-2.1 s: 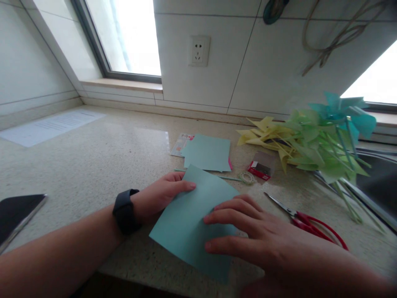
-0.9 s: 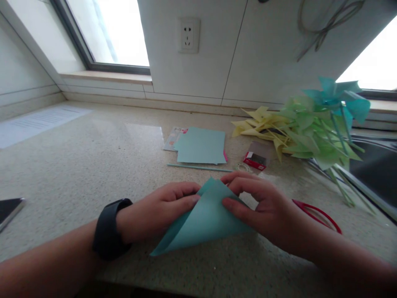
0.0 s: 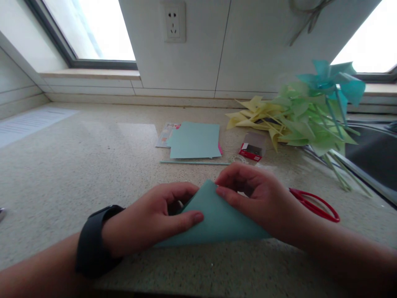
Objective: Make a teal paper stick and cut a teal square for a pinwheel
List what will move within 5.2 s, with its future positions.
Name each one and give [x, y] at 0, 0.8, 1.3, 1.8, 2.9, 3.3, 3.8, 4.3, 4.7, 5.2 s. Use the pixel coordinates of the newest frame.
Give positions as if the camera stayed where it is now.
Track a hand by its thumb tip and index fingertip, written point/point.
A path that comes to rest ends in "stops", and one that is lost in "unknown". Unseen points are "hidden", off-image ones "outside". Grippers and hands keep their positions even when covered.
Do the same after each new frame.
teal square paper sheet: [213, 219] [211, 221] [211, 223] [211, 224] stops
left hand: [206, 216]/[209, 206] [198, 206]/[203, 189] [198, 208]/[203, 189] [195, 209]/[206, 192] [194, 211]/[205, 191] [194, 211]/[204, 192] [194, 213]/[206, 192] stops
right hand: [216, 190]/[216, 188] [217, 194]/[214, 193] [217, 196]/[214, 191] [217, 196]/[214, 192] [217, 195]/[213, 191] [218, 197]/[213, 191] [217, 198]/[212, 194] stops

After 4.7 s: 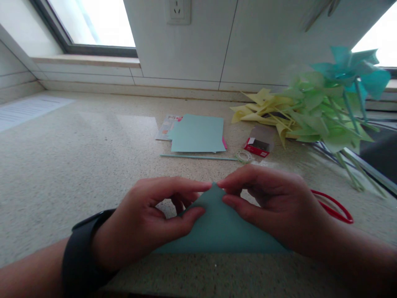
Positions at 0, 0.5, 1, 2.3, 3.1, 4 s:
teal square paper sheet: [217, 228] [218, 227] [217, 228] [218, 228] [215, 237] [211, 238]
left hand: [199, 213]/[211, 190] [198, 214]/[212, 190] [198, 212]/[212, 189] [196, 214]/[213, 192] [199, 208]/[207, 198] [200, 199]/[197, 210]
right hand: [223, 199]/[219, 191] [223, 198]/[219, 191] [225, 198]/[220, 191] [225, 200]/[222, 194] [224, 212]/[216, 205] [229, 184]/[223, 179]

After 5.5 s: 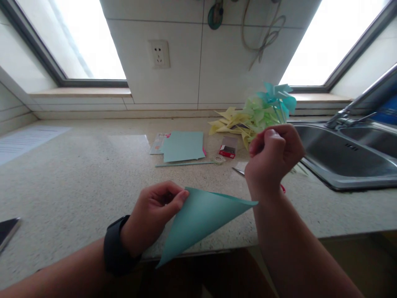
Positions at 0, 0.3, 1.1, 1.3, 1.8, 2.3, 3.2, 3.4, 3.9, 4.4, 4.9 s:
teal square paper sheet: [200, 217] [198, 215] [200, 215] [206, 227] [211, 246] [210, 253] [214, 274] [214, 274] [215, 273] [215, 268] [216, 269]
left hand: [186, 194]/[184, 204] [185, 194]/[182, 203] [184, 195]/[181, 205] [189, 203]/[186, 215] [195, 218]/[192, 232] [199, 222]/[197, 234] [209, 240]/[213, 251] [210, 240]/[213, 250] [208, 241]/[214, 251] [208, 244]/[213, 237] [207, 244]/[212, 238]
right hand: [267, 132]/[262, 141] [263, 148]/[257, 154] [250, 221]/[246, 208] [226, 229]/[219, 214] [225, 232]/[225, 218] [242, 220]/[283, 192] [226, 249]/[213, 244] [226, 247]/[213, 243] [228, 247]/[213, 243] [230, 247]/[218, 245] [231, 250]/[219, 248]

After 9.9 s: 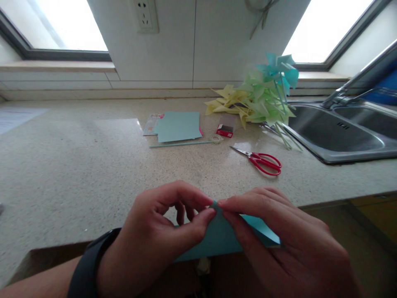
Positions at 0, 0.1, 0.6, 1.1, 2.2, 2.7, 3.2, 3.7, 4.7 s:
teal square paper sheet: [219, 236] [221, 240] [219, 243] [221, 222] [223, 209] [228, 217] [232, 219] [237, 225] [240, 228]
left hand: [210, 212]/[212, 209] [213, 217]/[212, 209] [211, 210]/[213, 220] [202, 186]/[198, 194] [195, 181]/[189, 187] [202, 192]/[198, 193] [205, 195]/[202, 198] [217, 204]/[214, 215] [214, 208]/[208, 224]

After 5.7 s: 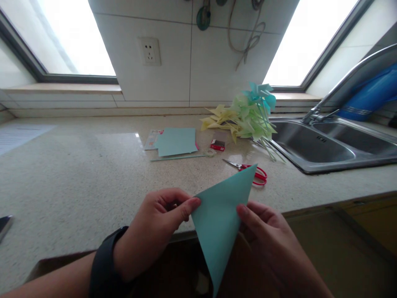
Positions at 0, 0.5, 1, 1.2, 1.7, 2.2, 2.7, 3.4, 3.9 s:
teal square paper sheet: [221, 219] [218, 208] [212, 197] [209, 192] [202, 185] [200, 182] [200, 183] [196, 210] [193, 206]
left hand: [201, 201]/[197, 215] [197, 195]/[192, 209] [191, 186]/[186, 200] [188, 183]/[184, 197] [183, 176]/[181, 188] [182, 174]/[179, 187] [180, 174]/[178, 186] [188, 187]/[182, 199] [187, 188]/[179, 200]
right hand: [237, 202]/[226, 202] [220, 216]/[213, 227] [215, 225]/[212, 242] [214, 226]/[212, 246] [210, 229]/[207, 240] [209, 231]/[207, 241] [207, 230]/[206, 243] [223, 223]/[218, 225] [190, 214]/[196, 190]

